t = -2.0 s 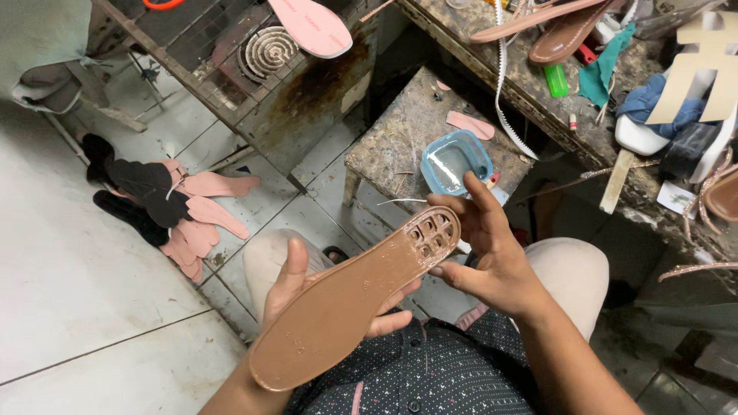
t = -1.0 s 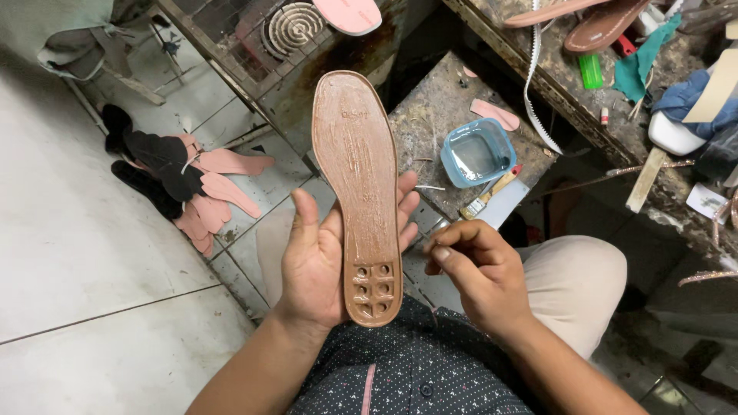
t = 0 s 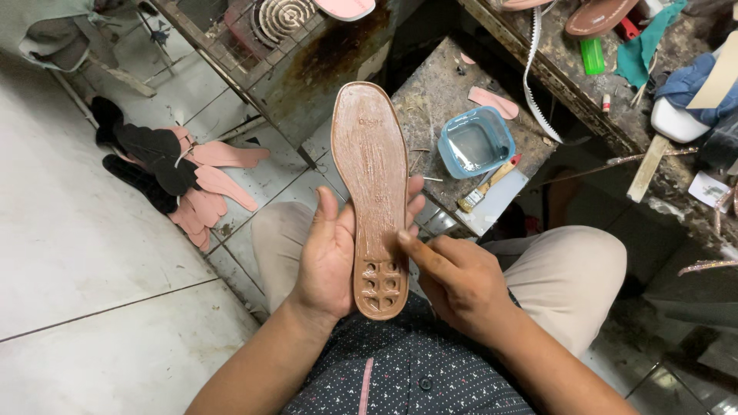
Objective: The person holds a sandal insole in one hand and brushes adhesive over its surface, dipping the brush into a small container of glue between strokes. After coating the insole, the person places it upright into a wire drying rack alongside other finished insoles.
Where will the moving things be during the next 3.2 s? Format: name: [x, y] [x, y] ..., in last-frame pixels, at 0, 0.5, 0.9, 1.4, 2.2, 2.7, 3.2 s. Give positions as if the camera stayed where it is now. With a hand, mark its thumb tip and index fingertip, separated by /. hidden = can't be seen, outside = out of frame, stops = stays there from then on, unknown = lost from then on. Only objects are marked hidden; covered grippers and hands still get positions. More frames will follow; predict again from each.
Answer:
brown sandal sole: [375, 199] [365, 182] [363, 182] [359, 169] [386, 184] [391, 187] [422, 168]
left hand: [316, 189]/[399, 174] [310, 179]/[391, 157] [305, 170]/[383, 147] [309, 168]/[379, 140] [330, 187]/[410, 162] [340, 187]/[416, 163] [391, 186]/[436, 142]
right hand: [419, 266]/[403, 227] [457, 257]/[458, 263] [461, 260]/[465, 239] [452, 256]/[454, 258] [449, 238]/[449, 235] [442, 246]/[442, 246] [425, 306]/[487, 227]

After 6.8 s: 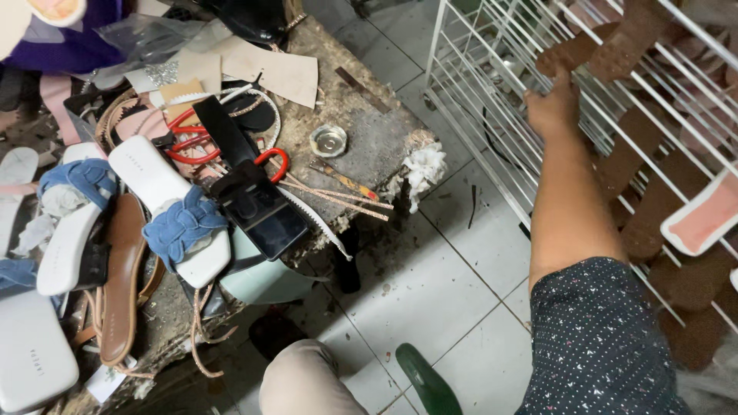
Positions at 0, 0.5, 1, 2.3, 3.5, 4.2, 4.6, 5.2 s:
brown sandal sole: [573, 53] [556, 120] outside outside outside outside outside outside
right hand: [521, 77]/[559, 36] [541, 165]/[552, 162] outside outside outside outside outside outside

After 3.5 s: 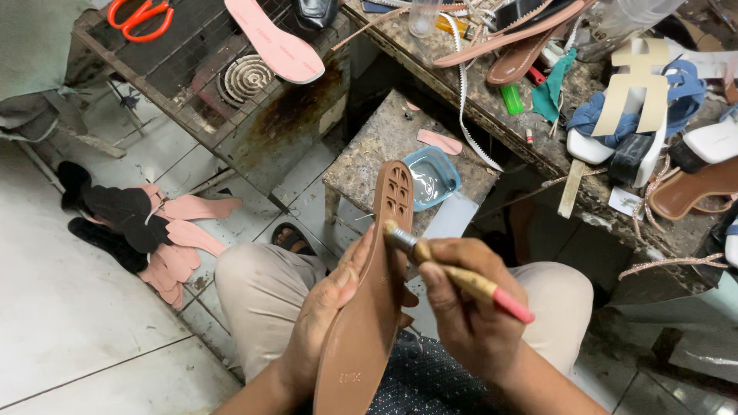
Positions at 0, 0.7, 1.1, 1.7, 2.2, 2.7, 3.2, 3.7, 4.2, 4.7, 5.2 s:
brown sandal sole: [369, 297] [347, 313] [353, 315] [351, 314] [357, 311] [353, 308] [354, 306] [356, 299] [356, 302] [357, 299] [358, 290]
wooden brush with red tip: [458, 274] [453, 291] [454, 282] [456, 277] [434, 298] [450, 280] [436, 291] [413, 326] [434, 292] [422, 308] [412, 331]
left hand: [338, 276]/[378, 230] [338, 274]/[377, 250] [338, 292]/[380, 257] [335, 284]/[381, 260] [338, 274]/[378, 245] [338, 274]/[379, 247] [335, 270]/[376, 241] [336, 267]/[370, 226] [337, 268]/[377, 233] [336, 267]/[374, 227] [330, 256]/[372, 232]
right hand: [431, 273]/[440, 249] [427, 296]/[430, 272] [420, 284]/[433, 260] [424, 282]/[431, 257] [402, 298]/[414, 272] [419, 282]/[427, 258] [406, 293]/[414, 269] [381, 323]/[393, 295] [406, 292]/[414, 267] [392, 309]/[401, 280] [376, 337]/[387, 307]

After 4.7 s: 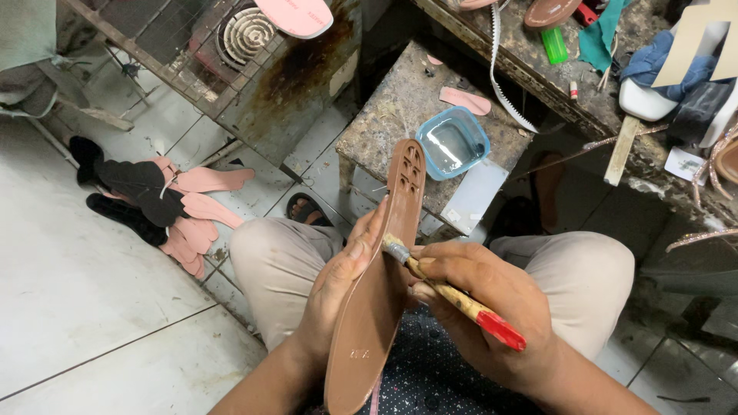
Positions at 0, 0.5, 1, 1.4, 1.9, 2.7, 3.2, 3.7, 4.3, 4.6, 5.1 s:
brown sandal sole: [378, 280] [379, 269] [394, 265] [391, 264] [392, 259] [390, 257] [354, 243] [339, 237] [391, 218] [393, 227] [400, 230]
wooden brush with red tip: [452, 295] [441, 320] [473, 287] [458, 308] [446, 323] [416, 369] [520, 150] [496, 134] [464, 273] [472, 283] [460, 294]
left hand: [354, 248]/[394, 202] [348, 236]/[392, 207] [347, 253]/[407, 214] [357, 258]/[408, 210] [358, 257]/[403, 209] [355, 243]/[398, 205] [310, 233]/[368, 205] [285, 233]/[336, 195] [340, 225]/[380, 170] [345, 226]/[387, 175] [361, 230]/[400, 182]
right hand: [417, 294]/[427, 264] [400, 322]/[412, 292] [431, 272]/[446, 250] [414, 289]/[430, 264] [405, 305]/[417, 277] [394, 355]/[390, 324] [494, 158]/[497, 148] [474, 145]/[480, 138] [418, 282]/[431, 252] [413, 287]/[427, 264] [413, 285]/[422, 256]

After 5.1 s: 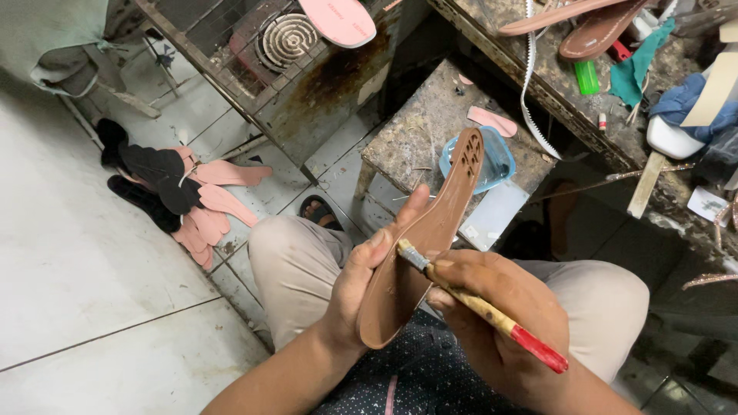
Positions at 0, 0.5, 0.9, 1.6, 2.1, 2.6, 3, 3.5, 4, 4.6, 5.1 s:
brown sandal sole: [421, 240] [420, 239] [418, 239] [423, 243] [421, 243] [425, 244] [427, 253] [415, 261] [413, 270] [415, 264] [415, 261]
wooden brush with red tip: [481, 307] [470, 324] [456, 354] [465, 334] [454, 351] [442, 367] [441, 378] [484, 314] [478, 309] [464, 331] [457, 342]
left hand: [384, 235]/[425, 193] [385, 233]/[422, 190] [379, 225]/[420, 192] [387, 229]/[432, 197] [388, 223]/[429, 193] [390, 218]/[433, 196] [384, 209]/[434, 211] [371, 281]/[405, 198] [384, 296]/[412, 211] [383, 289]/[414, 208] [374, 282]/[409, 207]
right hand: [433, 294]/[447, 266] [418, 313]/[433, 280] [413, 335]/[422, 304] [423, 322]/[430, 289] [412, 334]/[418, 304] [409, 353]/[410, 320] [415, 361]/[418, 329] [438, 298]/[450, 267] [431, 298]/[447, 263] [421, 315]/[429, 282] [424, 338]/[421, 299]

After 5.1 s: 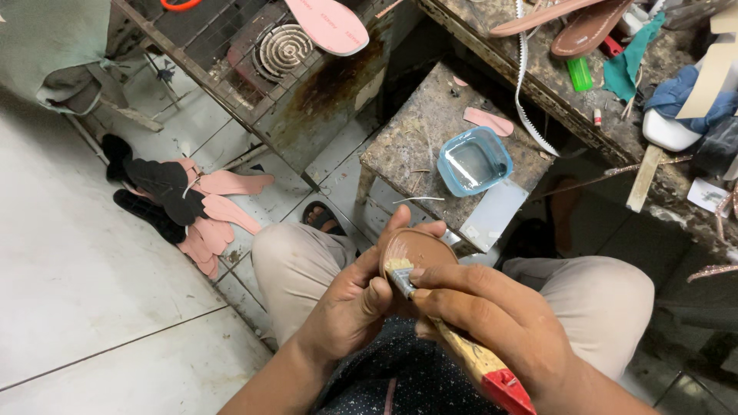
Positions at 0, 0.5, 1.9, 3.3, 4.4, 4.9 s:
brown sandal sole: [415, 263] [353, 281] [388, 258] [374, 280] [372, 280] [368, 286]
wooden brush with red tip: [459, 342] [512, 161] [505, 203] [488, 219] [456, 251] [472, 256]
left hand: [375, 286]/[407, 210] [276, 203]/[336, 187] [350, 221]/[408, 226] [348, 232]/[392, 221] [356, 224]/[404, 221] [345, 222]/[395, 243]
right hand: [427, 340]/[422, 301] [496, 168]/[501, 160] [463, 203]/[472, 182] [452, 223]/[458, 200] [423, 254]/[428, 223] [439, 259]/[440, 229]

